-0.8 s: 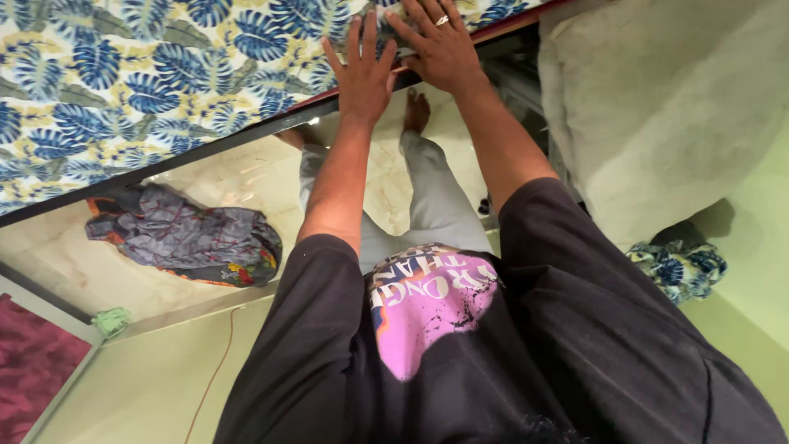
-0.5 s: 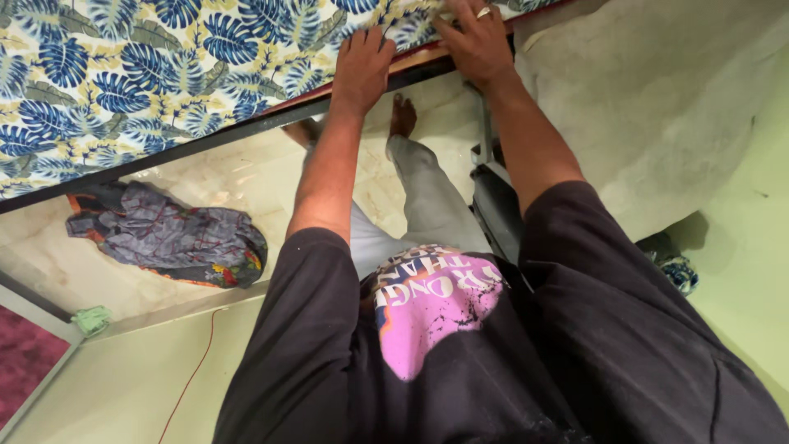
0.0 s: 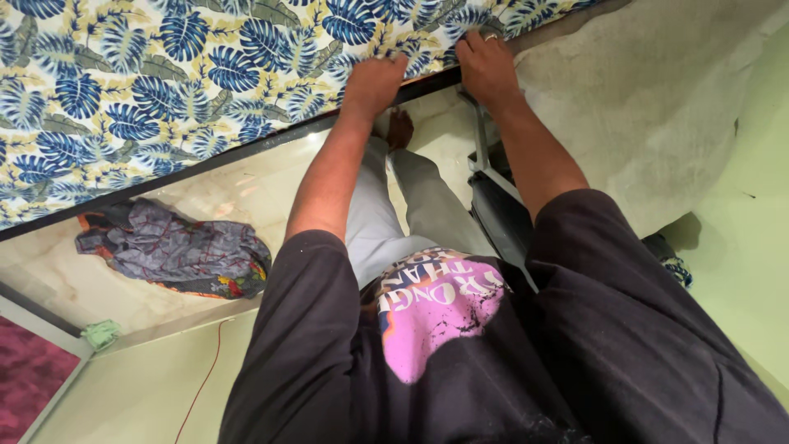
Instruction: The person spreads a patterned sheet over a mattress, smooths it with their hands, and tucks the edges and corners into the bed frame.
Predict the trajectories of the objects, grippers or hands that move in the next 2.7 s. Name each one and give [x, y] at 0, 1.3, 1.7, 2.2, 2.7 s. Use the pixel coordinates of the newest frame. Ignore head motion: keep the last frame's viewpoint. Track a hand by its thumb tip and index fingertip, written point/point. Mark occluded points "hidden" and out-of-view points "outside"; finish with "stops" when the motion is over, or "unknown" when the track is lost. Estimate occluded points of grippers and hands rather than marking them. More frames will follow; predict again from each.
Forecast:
blue leaf-patterned bed sheet: [197, 80] [298, 35] [300, 28] outside outside
off-white pillow: [641, 111] [641, 111] [641, 111] [618, 95] [631, 122]
left hand: [393, 72]/[396, 66] [495, 42]/[501, 35] [497, 51]/[502, 47] [575, 61]/[578, 25] [604, 86]/[653, 38]
right hand: [467, 58]/[466, 57] outside outside [625, 35]/[660, 14] [636, 119]/[658, 119]

